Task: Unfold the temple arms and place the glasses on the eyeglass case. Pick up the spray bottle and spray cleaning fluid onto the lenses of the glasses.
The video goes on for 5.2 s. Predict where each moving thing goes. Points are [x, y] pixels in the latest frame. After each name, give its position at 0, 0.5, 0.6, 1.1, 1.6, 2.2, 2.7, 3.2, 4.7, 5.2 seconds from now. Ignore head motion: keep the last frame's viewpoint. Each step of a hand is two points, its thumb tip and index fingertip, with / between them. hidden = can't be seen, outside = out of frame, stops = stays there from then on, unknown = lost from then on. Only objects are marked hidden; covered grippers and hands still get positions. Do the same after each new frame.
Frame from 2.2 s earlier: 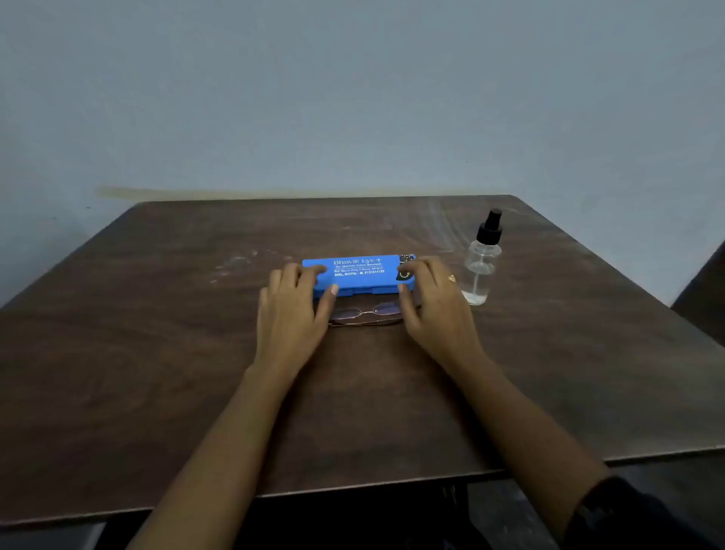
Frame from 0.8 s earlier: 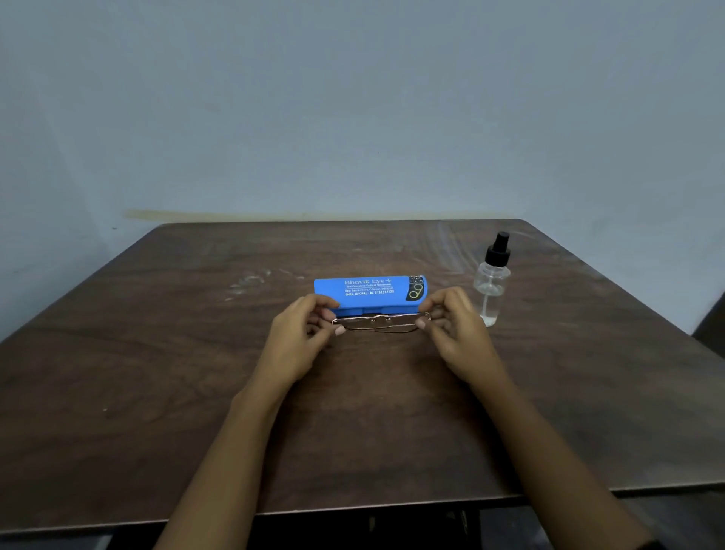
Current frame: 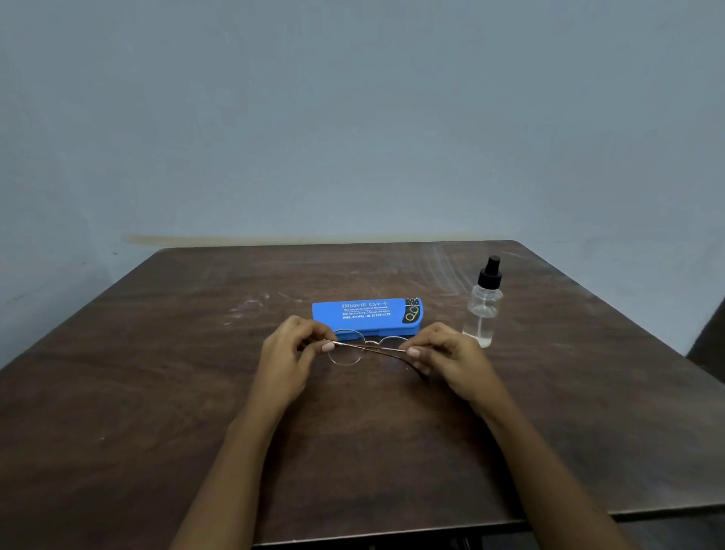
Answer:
clear spray bottle with black nozzle: [484, 304] [484, 304] [484, 304] [484, 304] [484, 304] [484, 304] [484, 304] [484, 304] [483, 303] [492, 335]
right hand: [409, 348]/[400, 347] [410, 352]/[408, 351] [411, 353]/[409, 352] [411, 351]/[410, 350] [413, 347]/[407, 344] [418, 341]/[412, 338] [421, 334]/[418, 332] [429, 329]/[426, 326] [463, 307]/[504, 254] [471, 309]/[517, 263]

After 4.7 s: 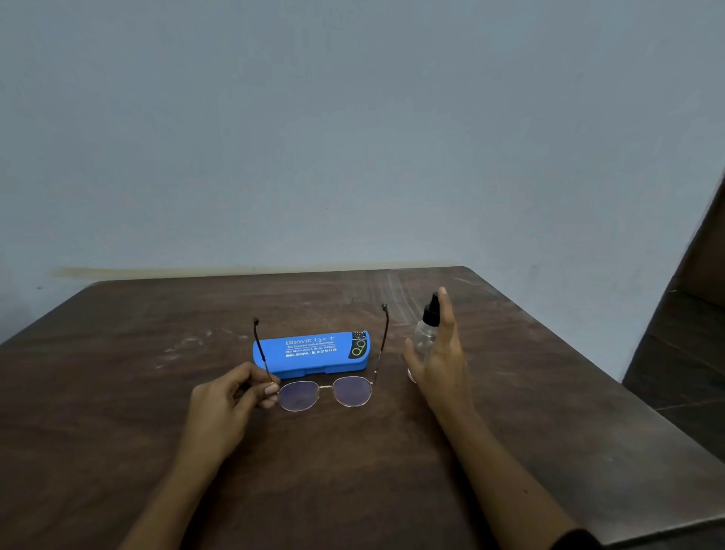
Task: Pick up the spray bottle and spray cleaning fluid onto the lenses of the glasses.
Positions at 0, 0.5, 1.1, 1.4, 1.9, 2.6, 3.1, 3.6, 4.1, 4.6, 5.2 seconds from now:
metal-framed eyeglasses: [325, 390] [318, 377] [290, 358] [285, 355] [295, 351] [293, 348] [292, 348] [291, 347] [284, 324] [253, 317] [265, 326]
clear spray bottle with black nozzle: [425, 337] [431, 371] [316, 405] [310, 399] [319, 398] [353, 387] [350, 387] [353, 386] [340, 398] [307, 397] [303, 396]
left hand: [268, 386]/[272, 391] [261, 377]/[265, 380] [246, 362]/[251, 364] [241, 359]/[248, 359] [234, 361]/[244, 356] [232, 358]/[241, 356] [230, 362]/[242, 357] [228, 360]/[240, 355] [229, 349]/[231, 350] [217, 364]/[222, 357] [225, 371]/[231, 361]
right hand: [408, 340]/[440, 288] [411, 345]/[451, 298] [290, 399]/[274, 338] [285, 391]/[274, 337] [297, 392]/[282, 329] [331, 378]/[322, 334] [327, 379]/[321, 329] [329, 379]/[324, 324] [314, 386]/[310, 329] [277, 388]/[269, 329] [274, 389]/[265, 339]

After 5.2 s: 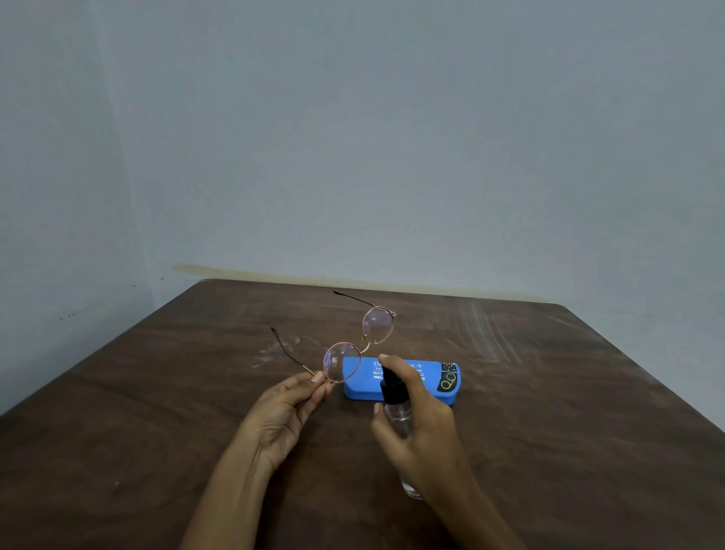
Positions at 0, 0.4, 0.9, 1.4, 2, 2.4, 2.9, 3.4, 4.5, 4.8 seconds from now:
metal-framed eyeglasses: [361, 345] [366, 347] [370, 350] [373, 352] [375, 353] [376, 355] [379, 358] stops
clear spray bottle with black nozzle: [401, 426] [403, 430] [404, 434] [405, 435] [405, 436] [443, 418] [453, 417] stops
left hand: [321, 383]/[328, 375] [324, 385]/[332, 378] [328, 386]/[334, 379] [329, 387]/[337, 381] [330, 388]/[338, 381] [331, 388]/[339, 382] stops
right hand: [373, 413]/[372, 362] [374, 417]/[374, 357] [376, 419]/[375, 368] [377, 420]/[375, 369] [378, 423]/[374, 365] [413, 400]/[420, 343] [421, 395]/[429, 344] [418, 400]/[423, 354] [422, 397]/[432, 340] [422, 396]/[431, 350]

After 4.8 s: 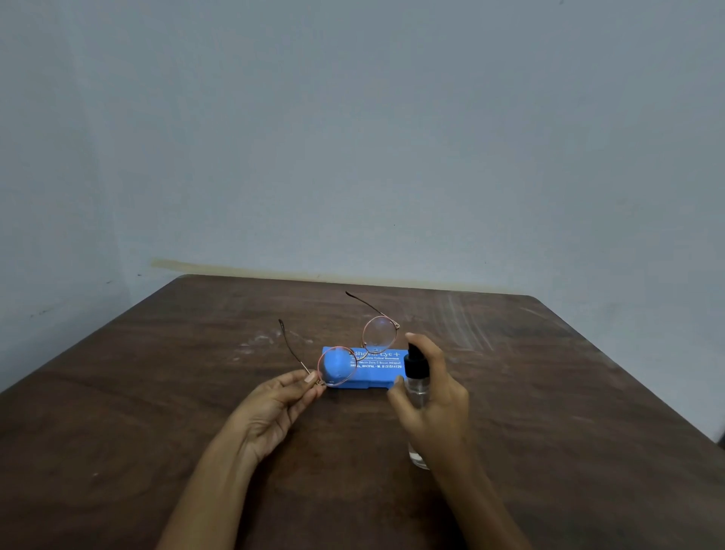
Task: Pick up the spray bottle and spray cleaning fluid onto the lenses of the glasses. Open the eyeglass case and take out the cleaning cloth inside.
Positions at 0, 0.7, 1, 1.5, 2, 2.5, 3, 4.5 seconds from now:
metal-framed eyeglasses: [359, 349] [363, 353] [366, 358] [379, 372] [383, 379] [387, 384] [386, 395] [383, 402]
clear spray bottle with black nozzle: [418, 399] [428, 388] [443, 368] [487, 367] [492, 372] [496, 366] stops
left hand: [314, 380]/[322, 373] [317, 380]/[324, 376] [320, 380]/[326, 377] [331, 382]/[337, 378] [336, 383]/[341, 379] [337, 383]/[343, 383] [331, 388]/[340, 387] [330, 421]/[338, 407]
right hand: [396, 381]/[404, 336] [409, 374]/[426, 322] [431, 365]/[459, 303] [474, 356]/[503, 307] [476, 363]/[517, 314] [467, 361]/[466, 335] [437, 383]/[434, 373] [431, 418]/[432, 410]

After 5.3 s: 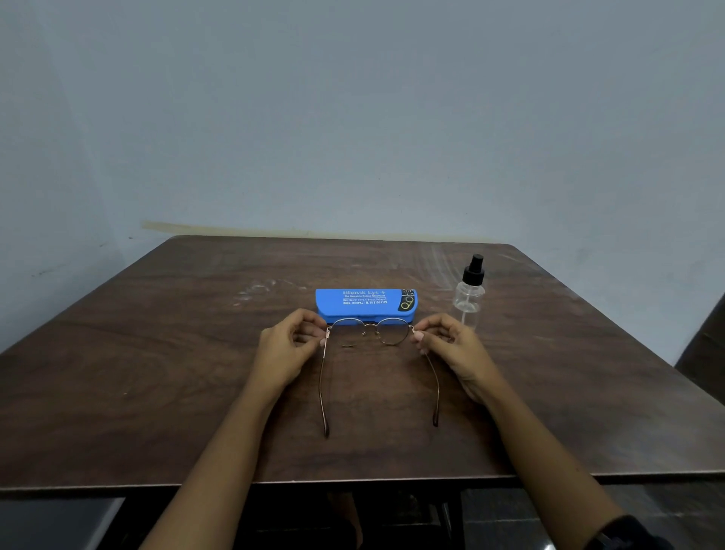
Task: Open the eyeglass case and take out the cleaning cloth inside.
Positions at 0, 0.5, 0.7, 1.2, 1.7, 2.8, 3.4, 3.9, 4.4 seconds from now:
blue eyeglass case: [367, 305] [367, 305] [367, 305] [363, 297] [363, 294] [363, 291] [362, 290] [364, 286] [365, 280]
left hand: [319, 342]/[324, 328] [306, 305]/[302, 285] [320, 309]/[308, 274] [331, 303]/[317, 272] [341, 304]/[323, 271] [340, 304]/[322, 272] [337, 314]/[320, 265] [336, 315]/[319, 277] [336, 313]/[321, 273]
right hand: [415, 335]/[415, 330] [427, 311]/[409, 293] [414, 304]/[394, 286] [388, 306]/[383, 277] [376, 305]/[381, 280] [377, 318]/[375, 291] [372, 292]/[373, 270] [407, 273]/[401, 271] [410, 270]/[408, 263]

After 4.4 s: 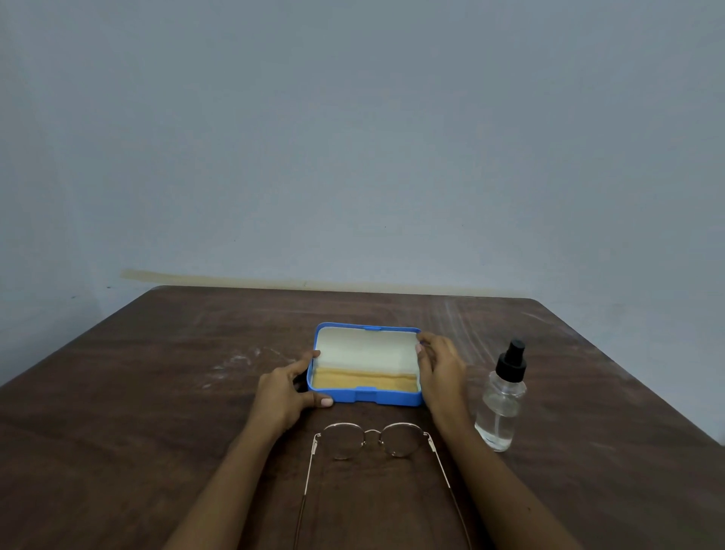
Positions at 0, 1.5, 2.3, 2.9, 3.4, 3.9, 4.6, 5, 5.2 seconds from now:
blue eyeglass case: [366, 366] [363, 373] [366, 386] stops
yellow cleaning cloth: [365, 381] [360, 381] [362, 378] [363, 367] [362, 358] [363, 362] [357, 370] stops
left hand: [329, 401]/[313, 345] [329, 403]/[313, 347] [334, 373]/[339, 346] [331, 365]/[328, 363] [321, 347]/[321, 346] [341, 351]/[336, 334] [352, 344]/[363, 326] [356, 358]/[363, 328] [355, 357]/[365, 330]
right hand: [423, 344]/[420, 334] [406, 367]/[403, 369] [386, 360]/[375, 358] [394, 346]/[387, 342] [398, 342]/[396, 334] [393, 344]/[389, 340] [372, 353]/[367, 345] [392, 335]/[382, 328] [376, 358]/[367, 342]

